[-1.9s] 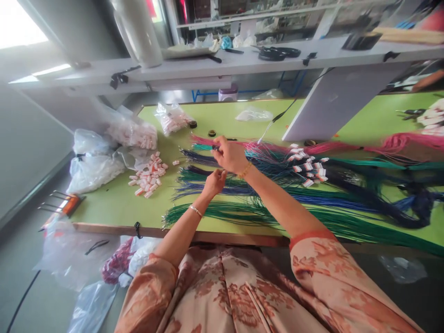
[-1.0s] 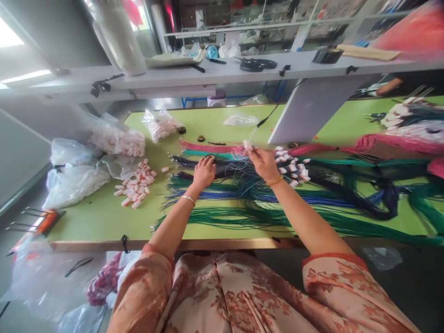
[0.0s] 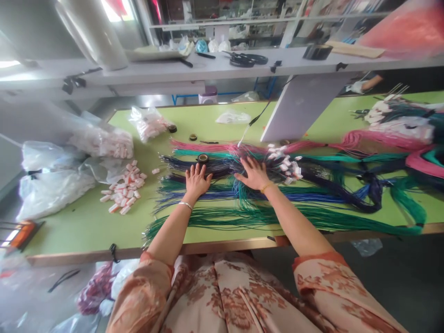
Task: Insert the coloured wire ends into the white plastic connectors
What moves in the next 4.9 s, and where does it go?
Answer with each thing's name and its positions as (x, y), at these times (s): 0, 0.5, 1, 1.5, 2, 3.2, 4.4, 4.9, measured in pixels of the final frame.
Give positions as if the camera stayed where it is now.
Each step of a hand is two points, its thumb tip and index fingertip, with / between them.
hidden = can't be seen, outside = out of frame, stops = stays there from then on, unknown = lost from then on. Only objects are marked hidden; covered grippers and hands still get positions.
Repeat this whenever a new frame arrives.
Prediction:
white and orange plastic connector: hidden hidden hidden (120, 211) (115, 217) (153, 219) (163, 219) (165, 221)
green wire: hidden hidden hidden (180, 217) (174, 215) (164, 220) (171, 218) hidden
left hand: (211, 176)/(205, 166) (192, 180)/(190, 170) (182, 232)/(187, 222) (126, 215)/(129, 213) (121, 221)/(120, 213) (151, 220)/(154, 212) (166, 220)/(165, 217) (167, 222)/(168, 217)
right hand: (234, 175)/(240, 158) (236, 174)/(232, 171) (188, 213)/(189, 214) (182, 216)/(183, 217) (177, 216)/(176, 217) (165, 221)/(170, 224) (174, 216)/(174, 220) (183, 192)/(184, 190)

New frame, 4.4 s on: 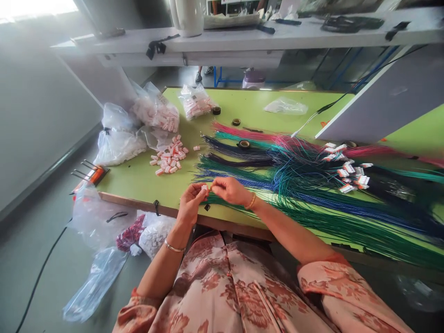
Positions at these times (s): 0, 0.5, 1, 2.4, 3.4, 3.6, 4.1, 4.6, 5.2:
white and orange plastic connector: (205, 188) (205, 190) (206, 190) (211, 184) (206, 184) (207, 184) (209, 185) (206, 180) (212, 180)
blue wire: hidden hidden (203, 169) (216, 186) hidden hidden hidden hidden hidden
left hand: (208, 188)/(205, 186) (208, 191)/(206, 188) (209, 190)/(208, 189) (214, 184)/(211, 183) (209, 183)/(207, 182) (209, 184)/(208, 182) (211, 184)/(210, 182) (208, 180)/(205, 177) (215, 181)/(212, 178)
right hand: (213, 188)/(212, 192) (220, 170)/(220, 169) (205, 172)/(204, 173) (215, 188)/(219, 191) (226, 163)/(225, 164) (223, 161)/(222, 161) (206, 151)/(206, 153) (214, 180)/(216, 181) (218, 186)/(222, 188)

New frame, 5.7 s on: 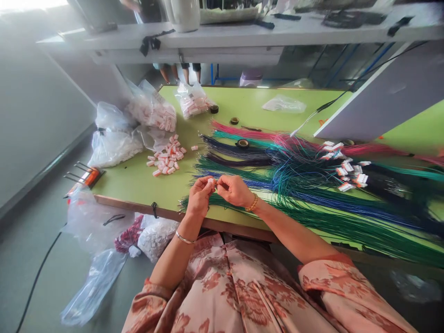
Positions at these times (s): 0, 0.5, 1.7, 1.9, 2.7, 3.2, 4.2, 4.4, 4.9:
white and orange plastic connector: (211, 182) (209, 178) (211, 173) (215, 173) (219, 176) (218, 175) (214, 174) (214, 169) (220, 168)
black wire: hidden hidden hidden hidden hidden hidden (216, 150) (221, 160) (227, 170)
left hand: (214, 182)/(211, 180) (211, 177)/(209, 175) (213, 174)/(210, 171) (216, 174)/(213, 171) (222, 175)/(218, 174) (220, 175)/(217, 173) (217, 173)/(214, 172) (218, 170)/(215, 168) (223, 168)/(220, 166)
right hand: (217, 188)/(220, 192) (222, 155)/(221, 158) (219, 173)/(220, 175) (223, 177)/(224, 180) (223, 179)/(226, 183) (223, 176)/(223, 179) (216, 152)/(217, 154) (222, 162)/(223, 164) (228, 170)/(228, 172)

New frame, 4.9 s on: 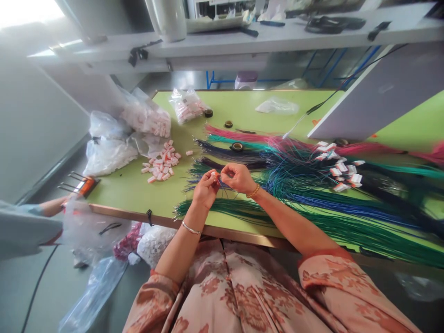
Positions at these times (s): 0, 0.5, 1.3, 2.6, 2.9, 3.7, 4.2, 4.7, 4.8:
navy wire: hidden hidden hidden (193, 140) (202, 151) (222, 170) stops
right hand: (221, 175)/(222, 177) (221, 175)/(223, 177) (220, 176)/(222, 179) (196, 142)/(195, 143) (204, 154)/(205, 156) (223, 173)/(225, 175) (220, 174)/(220, 176) stops

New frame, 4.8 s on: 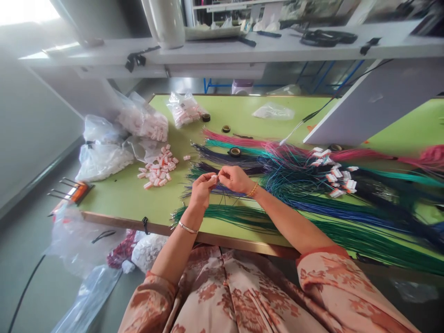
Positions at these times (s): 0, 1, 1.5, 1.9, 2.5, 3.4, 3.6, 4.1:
teal wire: hidden (226, 133) (210, 143) (221, 169) (222, 173) (231, 171) (238, 169) (237, 169)
right hand: (218, 178)/(219, 180) (226, 134)/(227, 135) (211, 147)/(212, 149) (222, 172)/(223, 174) (222, 175)/(224, 177) (226, 157)/(225, 159) (234, 138)/(232, 139) (231, 139)/(230, 140)

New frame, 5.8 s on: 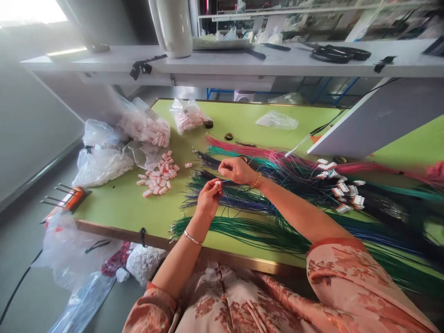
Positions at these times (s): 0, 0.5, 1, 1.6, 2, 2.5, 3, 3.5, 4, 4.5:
white and orange plastic connector: (218, 183) (222, 184) (224, 186) (228, 184) (274, 154) (329, 170) hidden hidden hidden hidden
pink wire: (219, 168) (229, 181) (228, 183) (232, 184) hidden hidden hidden hidden hidden hidden
left hand: (222, 183)/(218, 181) (226, 184)/(222, 181) (228, 185)/(224, 182) (232, 183)/(228, 183) (234, 182)/(233, 173) (234, 190)/(230, 177) (235, 192)/(232, 181) (235, 193)/(231, 181) (235, 193)/(230, 180) (172, 190)/(176, 178)
right hand: (220, 172)/(221, 175) (231, 183)/(231, 186) (229, 185)/(230, 188) (232, 187)/(232, 187) (270, 163)/(271, 158) (327, 175)/(333, 170) (233, 176)/(231, 177) (225, 158)/(224, 158) (222, 162)/(220, 160) (217, 194)/(213, 195)

